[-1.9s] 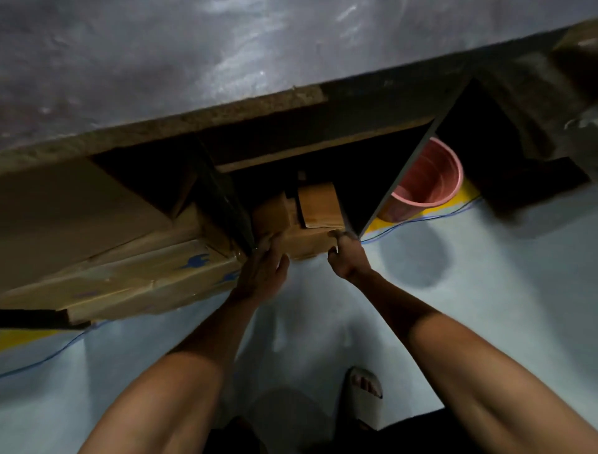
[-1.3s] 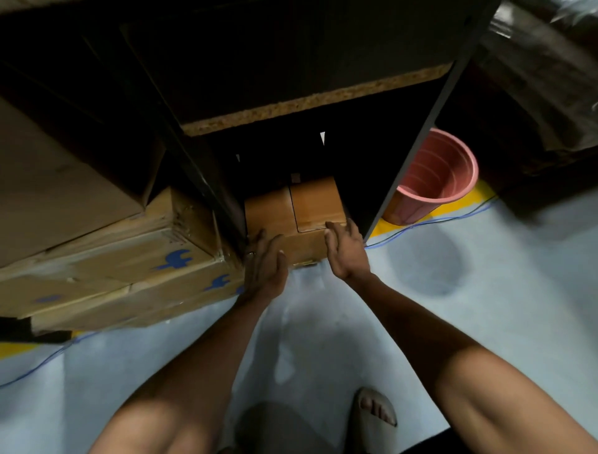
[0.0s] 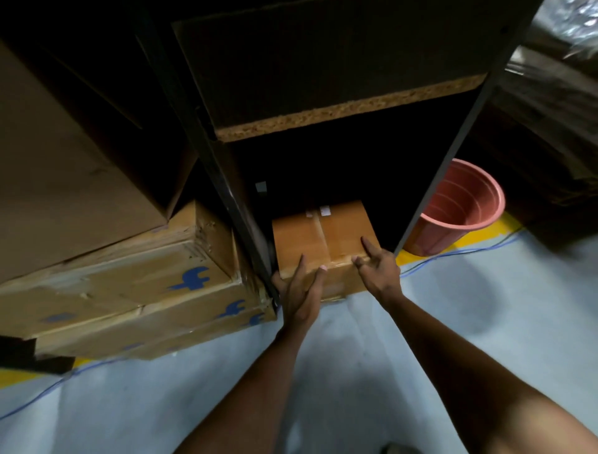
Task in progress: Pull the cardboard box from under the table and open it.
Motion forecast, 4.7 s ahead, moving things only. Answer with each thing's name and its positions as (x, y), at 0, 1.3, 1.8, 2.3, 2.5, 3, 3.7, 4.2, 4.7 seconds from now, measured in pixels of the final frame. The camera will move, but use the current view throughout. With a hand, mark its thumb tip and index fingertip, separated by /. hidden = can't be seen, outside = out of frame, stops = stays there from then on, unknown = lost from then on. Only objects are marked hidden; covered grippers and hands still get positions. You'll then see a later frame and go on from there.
small brown cardboard box: (325, 249) (338, 287) (341, 292) (346, 333) (353, 362) (367, 422) (369, 432) (375, 436) (395, 442)
left hand: (324, 267)/(305, 254) (317, 347)/(306, 303) (317, 361)/(307, 308) (329, 405)/(309, 353) (338, 436)/(314, 380) outside/(324, 443) outside/(315, 396) outside/(345, 400) outside/(368, 402)
right hand: (353, 258)/(363, 239) (369, 356)/(382, 300) (364, 351)/(385, 304) (378, 402)/(398, 347) (388, 435)/(405, 372) outside/(428, 429) (373, 453)/(396, 388) outside/(387, 396) (450, 435)/(449, 372)

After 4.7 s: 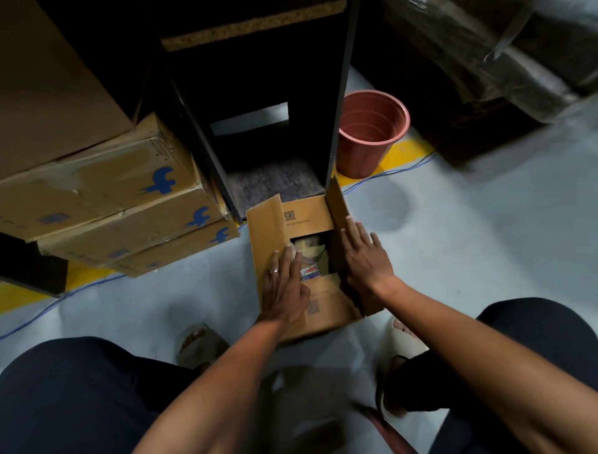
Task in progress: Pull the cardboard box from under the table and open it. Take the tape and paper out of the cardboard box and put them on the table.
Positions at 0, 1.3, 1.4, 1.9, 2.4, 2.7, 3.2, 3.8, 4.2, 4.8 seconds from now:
small brown cardboard box: (312, 265) (301, 264) (301, 264) (301, 266) (300, 268) (301, 272) (303, 283) (303, 279) stops
left hand: (304, 285)/(298, 251) (258, 286)/(239, 272) (259, 281)/(242, 273) (258, 267)/(266, 274) (280, 293)/(280, 276) (281, 282)/(283, 299) (302, 344)/(301, 332) (292, 345)/(296, 330) (292, 345)/(297, 331) (292, 289)/(285, 265)
right hand: (349, 261)/(349, 224) (346, 272)/(355, 266) (343, 269)/(353, 268) (332, 255)/(339, 269) (321, 269)/(332, 277) (318, 266)/(331, 279) (339, 350)/(341, 328) (336, 335)/(330, 321) (330, 324)/(327, 319) (309, 277)/(309, 263)

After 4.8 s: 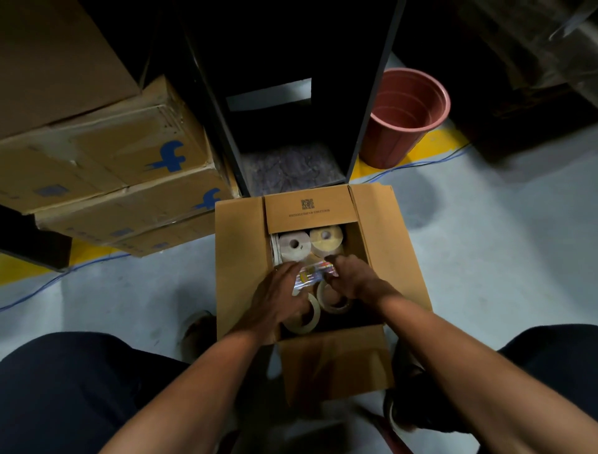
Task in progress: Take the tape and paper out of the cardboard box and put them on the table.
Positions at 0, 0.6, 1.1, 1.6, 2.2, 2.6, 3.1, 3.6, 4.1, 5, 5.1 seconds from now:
white label roll: (294, 246) (294, 246) (294, 246) (294, 246) (294, 246) (294, 246) (300, 245) (300, 247) (299, 248) (289, 232) (283, 229)
yellow-topped label roll: (326, 240) (326, 240) (326, 240) (326, 240) (326, 240) (326, 240) (322, 237) (322, 239) (321, 238) (326, 215) (326, 215)
left hand: (306, 287)/(300, 260) (299, 258)/(289, 216) (285, 212)/(277, 181) (281, 206)/(277, 186) (290, 223)/(288, 193) (301, 252)/(297, 223) (308, 258)/(301, 223) (304, 263)/(295, 222) (307, 263)/(292, 230) (299, 256)/(279, 213) (297, 253)/(274, 213)
right hand: (326, 275)/(326, 259) (328, 250)/(323, 205) (321, 217)/(316, 177) (315, 217)/(316, 182) (319, 214)/(316, 184) (327, 254)/(325, 226) (315, 251)/(324, 218) (319, 251)/(325, 217) (321, 245)/(330, 217) (331, 239)/(332, 195) (328, 243)/(333, 193)

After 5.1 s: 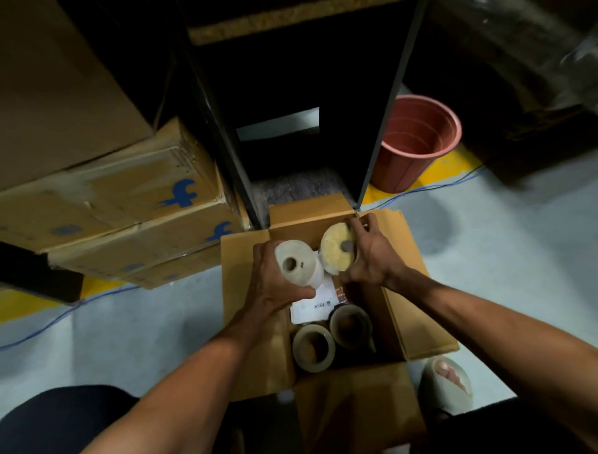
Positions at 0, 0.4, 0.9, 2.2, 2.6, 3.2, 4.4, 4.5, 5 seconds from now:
white label roll: (296, 265) (271, 272) (169, 259) hidden outside outside outside stops
yellow-topped label roll: (340, 248) (341, 259) (307, 237) hidden outside outside outside stops
left hand: (311, 292)/(286, 249) (297, 300)/(260, 247) (201, 286)/(139, 204) unknown
right hand: (343, 280)/(347, 226) (336, 300)/(349, 224) (290, 288)/(320, 177) unknown

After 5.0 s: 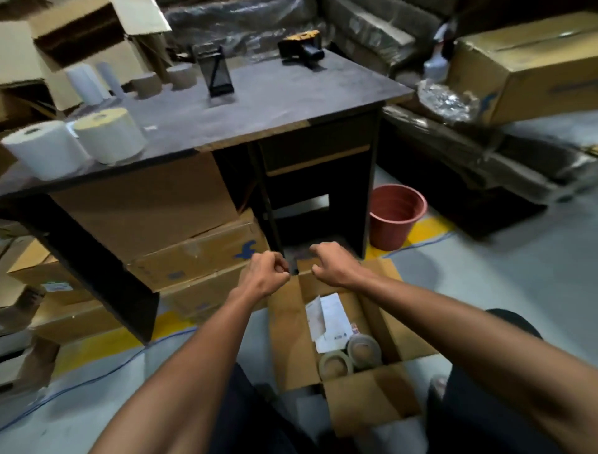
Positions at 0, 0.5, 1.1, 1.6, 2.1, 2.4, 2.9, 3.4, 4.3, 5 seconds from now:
clear tape roll with brown core: (335, 366) (335, 366) (335, 366) (338, 358) (339, 364) (338, 365) (338, 359) (339, 332) (295, 292) (236, 189)
clear tape roll with printed white core: (363, 351) (363, 351) (363, 351) (359, 345) (359, 347) (359, 345) (358, 342) (355, 309) (345, 270) (312, 161)
left hand: (284, 276)/(288, 273) (327, 312)/(332, 309) (341, 339)/(347, 336) (349, 368)/(333, 342) (354, 378)/(327, 346) (350, 378)/(327, 343) (356, 375)/(328, 340) (359, 352)/(328, 312) (318, 311)/(278, 274) (254, 213)/(218, 162)
right hand: (317, 267)/(314, 256) (354, 306)/(353, 295) (362, 334)/(365, 329) (356, 357)/(359, 336) (354, 336)/(356, 327) unknown

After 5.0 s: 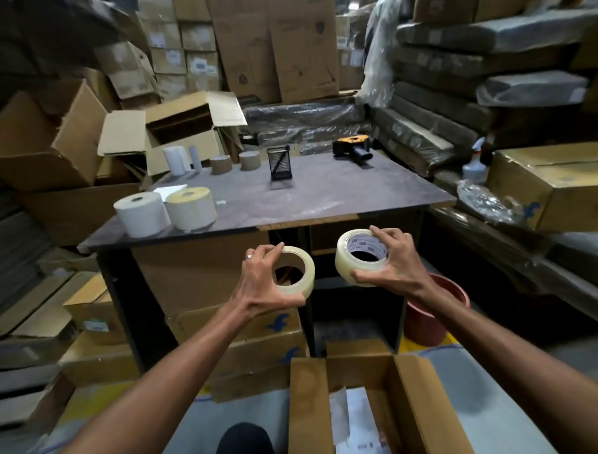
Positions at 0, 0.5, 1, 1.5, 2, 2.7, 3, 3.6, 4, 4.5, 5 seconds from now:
clear tape roll with brown core: (291, 272) (260, 216) (263, 208) (261, 207) (261, 206) (258, 210) (258, 210) (258, 210) (258, 210) hidden hidden
clear tape roll with printed white core: (363, 256) (325, 211) (312, 201) (309, 199) (309, 199) (309, 204) (309, 204) (309, 204) (309, 204) hidden hidden
left hand: (305, 299)/(279, 245) (276, 218)/(248, 193) (279, 211)/(252, 191) (273, 210)/(245, 191) (273, 211)/(241, 189) (292, 247)/(258, 221) (322, 296)/(305, 270) (352, 373)/(344, 353) (359, 409)/(351, 394) (362, 437)/(347, 423) (358, 442)/(338, 422)
right hand: (353, 276)/(373, 228) (309, 222)/(337, 187) (298, 205)/(321, 190) (300, 206)/(318, 186) (305, 210)/(318, 187) (332, 236)/(344, 217) (347, 283)/(355, 267) (375, 359)/(381, 346) (382, 395)/(388, 392) (383, 428)/(388, 430) (372, 413)/(375, 413)

